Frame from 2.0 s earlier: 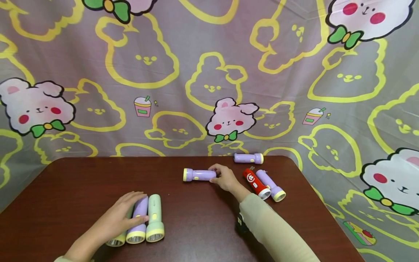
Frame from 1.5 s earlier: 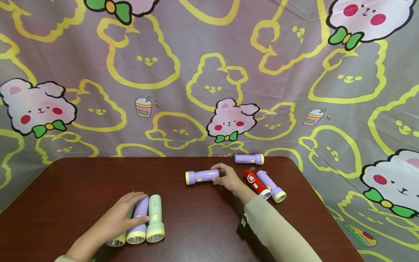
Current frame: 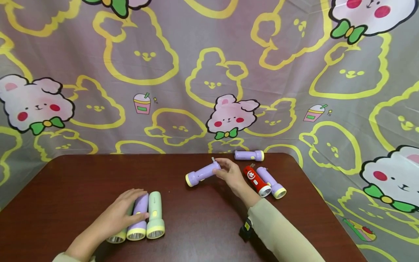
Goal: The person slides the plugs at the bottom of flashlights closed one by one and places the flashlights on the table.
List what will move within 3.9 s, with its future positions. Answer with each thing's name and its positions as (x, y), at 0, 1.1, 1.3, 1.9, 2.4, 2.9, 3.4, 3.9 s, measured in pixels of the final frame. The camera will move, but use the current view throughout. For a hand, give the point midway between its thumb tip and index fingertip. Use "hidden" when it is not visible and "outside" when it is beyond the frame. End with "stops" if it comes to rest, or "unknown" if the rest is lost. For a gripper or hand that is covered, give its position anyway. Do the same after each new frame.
purple flashlight with yellow rim: (203, 174) (207, 181) (209, 182) (211, 186) (209, 192) (206, 198) (200, 202) (198, 205)
left hand: (147, 204) (148, 204) (147, 205) (148, 205) (147, 204) (152, 196) (172, 190) (185, 193)
right hand: (214, 166) (215, 171) (217, 172) (216, 172) (211, 176) (207, 180) (201, 181) (199, 184)

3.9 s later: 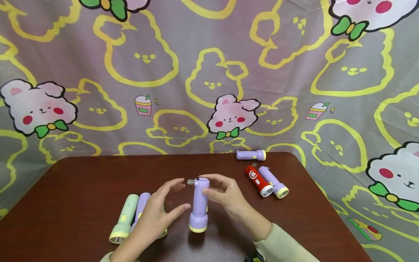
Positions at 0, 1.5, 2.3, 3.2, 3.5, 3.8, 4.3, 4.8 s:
right hand: (200, 184) (197, 189) (194, 191) (193, 191) stops

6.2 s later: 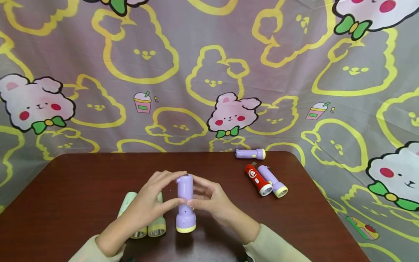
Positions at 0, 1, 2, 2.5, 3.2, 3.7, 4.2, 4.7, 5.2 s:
purple flashlight with yellow rim: (186, 204) (186, 208) (175, 207) (172, 208) (172, 209) stops
left hand: (185, 188) (159, 194) (153, 202) (154, 208) stops
right hand: (185, 188) (184, 193) (173, 194) (169, 197) (168, 196) (167, 199) (169, 199) (169, 200) (172, 201)

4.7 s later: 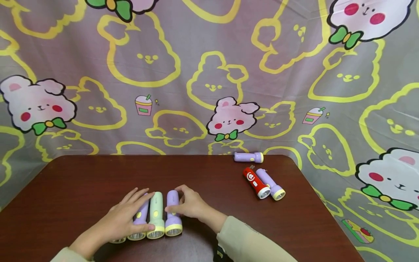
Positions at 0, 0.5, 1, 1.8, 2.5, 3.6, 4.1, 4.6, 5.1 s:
right hand: (169, 201) (172, 202) (185, 196) (220, 188) (245, 179) (255, 177) (248, 178) stops

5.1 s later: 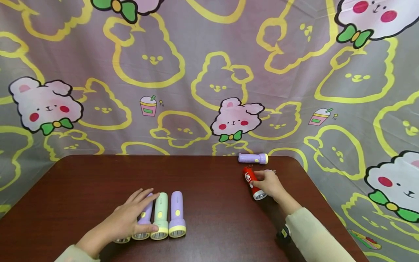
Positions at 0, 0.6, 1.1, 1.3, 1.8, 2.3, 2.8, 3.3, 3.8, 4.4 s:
red flashlight with white emblem: (254, 183) (253, 181) (247, 183) (245, 184) (238, 185) (233, 188) (226, 191) (222, 195) (215, 198) (208, 199)
left hand: (159, 211) (159, 212) (159, 212) (159, 212) (159, 212) (159, 211) (159, 211) (160, 212) (163, 204) (174, 191)
right hand: (253, 179) (252, 178) (246, 179) (244, 179) (238, 181) (232, 183) (226, 186) (221, 190) (215, 193) (207, 195)

